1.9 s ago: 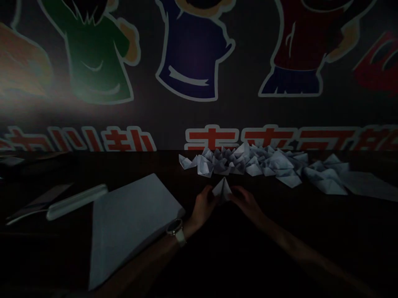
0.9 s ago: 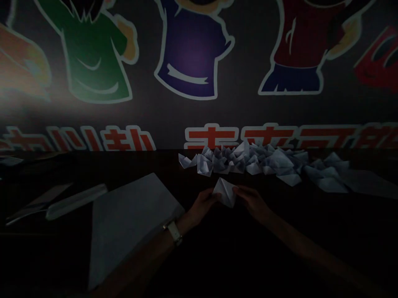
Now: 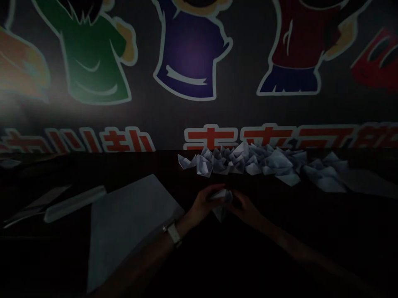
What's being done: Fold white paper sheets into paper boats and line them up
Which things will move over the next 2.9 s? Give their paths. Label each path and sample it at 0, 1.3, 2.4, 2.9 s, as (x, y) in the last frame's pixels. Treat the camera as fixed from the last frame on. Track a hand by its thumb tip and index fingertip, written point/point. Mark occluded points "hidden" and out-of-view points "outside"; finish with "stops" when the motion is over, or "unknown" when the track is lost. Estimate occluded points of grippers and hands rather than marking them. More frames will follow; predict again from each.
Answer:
left hand: (224, 199)/(224, 185) (205, 195)/(215, 193) (209, 191)/(214, 187) (219, 205)/(221, 190)
right hand: (225, 204)/(222, 191) (246, 196)/(235, 196) (243, 198)/(235, 193) (235, 199)/(233, 201)

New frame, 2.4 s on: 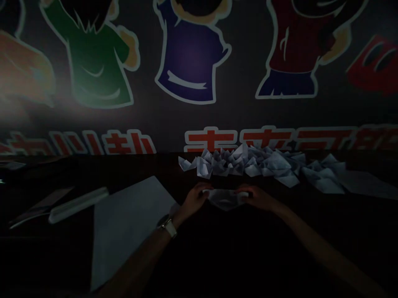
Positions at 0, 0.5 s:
left hand: (208, 192)/(214, 189) (218, 206)/(220, 192)

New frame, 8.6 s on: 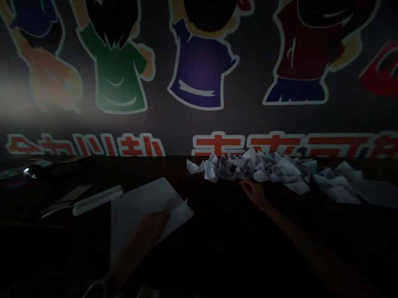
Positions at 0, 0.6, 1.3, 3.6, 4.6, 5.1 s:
white paper sheet: (148, 215) (226, 193) (229, 190) (234, 204) (257, 184) (266, 190)
left hand: (166, 217)/(169, 220) (223, 174)/(222, 182) (213, 178)/(210, 184) (223, 180)/(226, 181) (210, 166)/(208, 167) (216, 171)/(214, 172)

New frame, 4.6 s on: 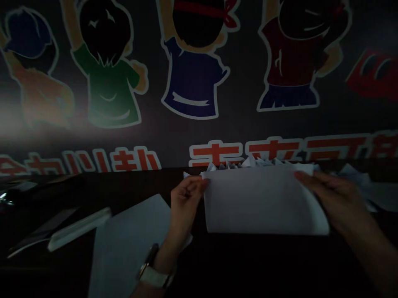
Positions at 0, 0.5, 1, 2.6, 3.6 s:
white paper sheet: (262, 201) (275, 208) (276, 211) (254, 213) (246, 228)
left hand: (207, 183)/(205, 184) (214, 189)/(212, 190) (213, 188)/(212, 189) (209, 192)/(209, 194) (227, 230)/(220, 218)
right hand: (295, 175)/(293, 175) (310, 187)/(317, 185) (311, 187)/(311, 184) (271, 189)/(274, 197) (235, 251)/(228, 246)

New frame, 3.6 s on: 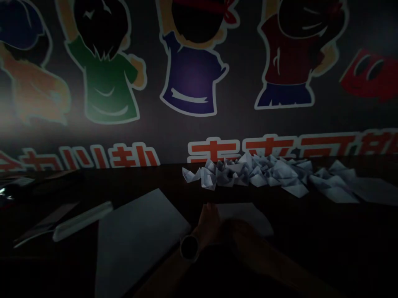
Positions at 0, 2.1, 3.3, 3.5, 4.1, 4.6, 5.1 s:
white paper sheet: (241, 219) (237, 247) (239, 177) (240, 184) (253, 212) (273, 217) (275, 219)
right hand: (230, 240)/(224, 235) (264, 281)/(252, 276) (268, 186)/(264, 186) (268, 184)/(267, 187) (269, 185)/(270, 177) (276, 192)/(271, 186) (276, 193)/(271, 185)

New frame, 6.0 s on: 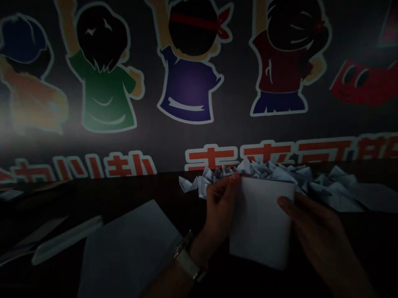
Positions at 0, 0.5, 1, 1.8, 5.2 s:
white paper sheet: (262, 221) (262, 222) (258, 244) (242, 217) (236, 227)
left hand: (239, 177)/(247, 189) (245, 186)/(244, 176) (260, 198)/(253, 197) (236, 181)/(235, 185) unknown
right hand: (278, 203)/(271, 194) (274, 203)/(273, 205) (259, 213)/(255, 218) (256, 206)/(250, 207) (246, 214)/(244, 213)

